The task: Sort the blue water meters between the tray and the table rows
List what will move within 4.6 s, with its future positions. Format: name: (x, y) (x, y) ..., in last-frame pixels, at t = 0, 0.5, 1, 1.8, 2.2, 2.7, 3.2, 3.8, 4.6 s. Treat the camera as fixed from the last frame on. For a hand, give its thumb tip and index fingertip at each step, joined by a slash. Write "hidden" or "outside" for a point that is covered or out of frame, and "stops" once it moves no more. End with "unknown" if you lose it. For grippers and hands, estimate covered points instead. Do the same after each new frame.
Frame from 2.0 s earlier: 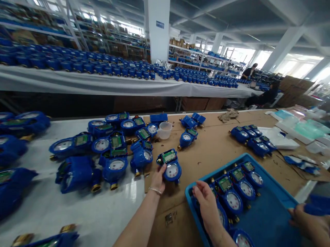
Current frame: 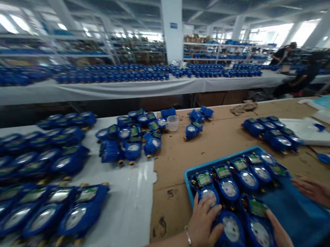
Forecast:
blue water meter: (152, 143) (154, 150) (157, 157) (192, 218) (195, 210) (263, 218) (290, 196) (271, 193) (270, 197)

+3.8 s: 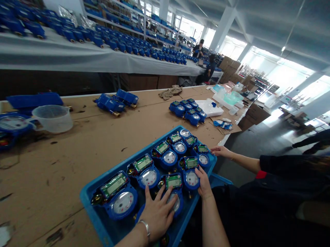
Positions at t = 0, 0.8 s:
left hand: (173, 211)/(180, 196) (176, 218)/(180, 200)

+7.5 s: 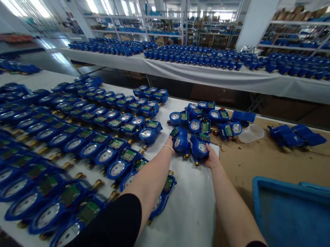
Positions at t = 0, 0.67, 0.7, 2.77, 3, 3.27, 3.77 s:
blue water meter: (179, 139) (183, 139) (183, 139) hidden outside outside (253, 191)
blue water meter: (200, 148) (198, 150) (198, 150) hidden outside outside outside
left hand: (173, 134)/(180, 139) (181, 133)/(183, 139) (181, 133)/(183, 139) unknown
right hand: (205, 144)/(201, 144) (200, 149)/(200, 149) (201, 150)/(200, 150) unknown

